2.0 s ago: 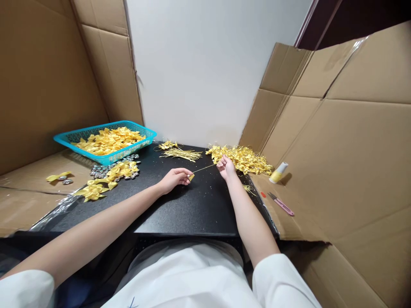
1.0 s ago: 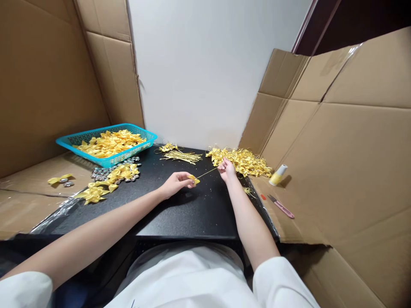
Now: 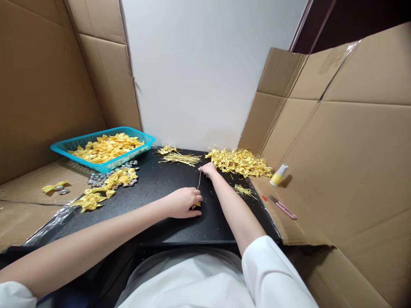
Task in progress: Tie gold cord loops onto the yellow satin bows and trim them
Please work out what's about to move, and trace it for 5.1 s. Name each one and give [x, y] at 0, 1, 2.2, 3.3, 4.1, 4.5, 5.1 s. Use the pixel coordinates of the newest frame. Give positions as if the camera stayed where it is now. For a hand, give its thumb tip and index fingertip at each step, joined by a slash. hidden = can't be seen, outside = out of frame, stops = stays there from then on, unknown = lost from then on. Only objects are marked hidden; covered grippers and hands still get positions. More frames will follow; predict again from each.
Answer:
thin gold tie strand: hidden hidden [187, 159] [197, 175] stops
left hand: [199, 211]/[199, 205] [185, 191]/[189, 192] [184, 176]/[184, 174] [189, 176]/[187, 181] [193, 176]/[189, 176] [192, 175]/[192, 173] [192, 179]/[193, 175]
right hand: [197, 169]/[200, 167] [185, 166]/[188, 165] [192, 155]/[189, 156] [206, 176]/[203, 176] [197, 175]/[201, 177] [197, 175]/[201, 174] [197, 175]/[198, 174]

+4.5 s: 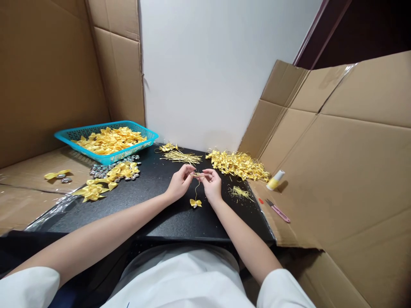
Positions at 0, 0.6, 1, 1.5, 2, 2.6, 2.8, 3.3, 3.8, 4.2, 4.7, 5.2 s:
yellow satin bow with bell and cord loop: [196, 204] [196, 204] [196, 204] [196, 204] [196, 204] [196, 204] [196, 204] [196, 204] [198, 203] [200, 186] [200, 183] [200, 182]
thin gold tie strand: [198, 175] [197, 176] [197, 176] [197, 176] [198, 177] [198, 177] [198, 177] [199, 178] [199, 179] [204, 185] stops
left hand: [194, 173]/[194, 171] [194, 176]/[196, 173] [196, 175]/[196, 177] [194, 175]/[194, 177] [195, 176]/[194, 178] [196, 175]/[196, 177] [195, 175]/[196, 176] [197, 178]/[196, 180] [198, 204]/[193, 205] [202, 190]/[197, 190] [204, 189]/[201, 185] [202, 184]/[200, 185]
right hand: [199, 174]/[203, 173] [199, 174]/[200, 172] [199, 174]/[198, 172] [198, 176]/[198, 173] [200, 177]/[198, 179] [201, 177]/[198, 178] [201, 177]/[198, 177] [201, 177]/[199, 180] [204, 179]/[202, 181] [204, 187]/[203, 188] [204, 185]/[202, 188] [210, 184]/[207, 185]

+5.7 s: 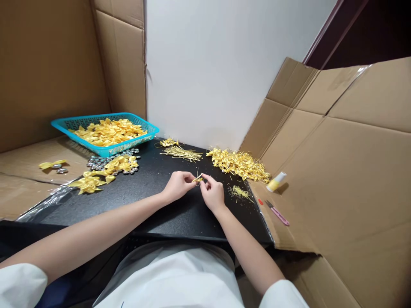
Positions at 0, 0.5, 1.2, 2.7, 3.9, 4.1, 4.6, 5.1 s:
yellow satin bow with bell and cord loop: [198, 181] [199, 187] [198, 188] [195, 178] [203, 204] [202, 197] [200, 176] [201, 176]
thin gold tie strand: [198, 175] [197, 177] [197, 177] [206, 184] [195, 179] [189, 172] [203, 182] [203, 182]
left hand: [197, 182]/[196, 184] [198, 189]/[195, 190] [196, 190]/[195, 191] [197, 179]/[195, 179] [202, 204]/[200, 202] [202, 197]/[201, 196] [200, 177]/[197, 174] [200, 178]/[198, 175]
right hand: [201, 183]/[199, 177] [200, 180]/[199, 184] [194, 185]/[201, 192] [214, 191]/[212, 192] [189, 173]/[193, 174] [187, 166]/[189, 167] [206, 183]/[204, 184] [207, 184]/[203, 186]

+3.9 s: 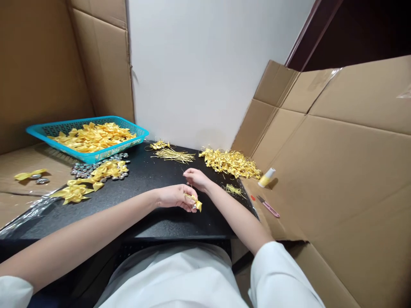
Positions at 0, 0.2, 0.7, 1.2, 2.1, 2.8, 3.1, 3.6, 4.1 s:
yellow satin bow with bell and cord loop: [197, 204] [196, 197] [193, 177] [194, 177] stops
thin gold tie strand: [188, 181] [182, 173] [196, 183] stops
left hand: [196, 204]/[194, 202] [196, 197]/[195, 197] [193, 178]/[190, 176] [193, 178]/[191, 176] stops
right hand: [182, 174]/[186, 176] [180, 167]/[182, 169] [200, 183]/[198, 184] stops

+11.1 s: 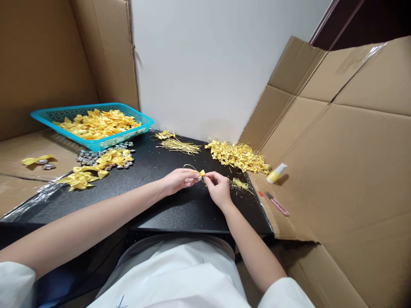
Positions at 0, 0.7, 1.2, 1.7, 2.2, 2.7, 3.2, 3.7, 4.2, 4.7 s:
right hand: [205, 177]/[202, 179] [205, 177]/[202, 179] [207, 176]/[204, 178] [208, 175]/[206, 177] [211, 177]/[205, 179] [207, 177]/[203, 180] [205, 175]/[203, 174] [202, 174]/[201, 172] [210, 173]/[207, 175] [210, 170]/[210, 169]

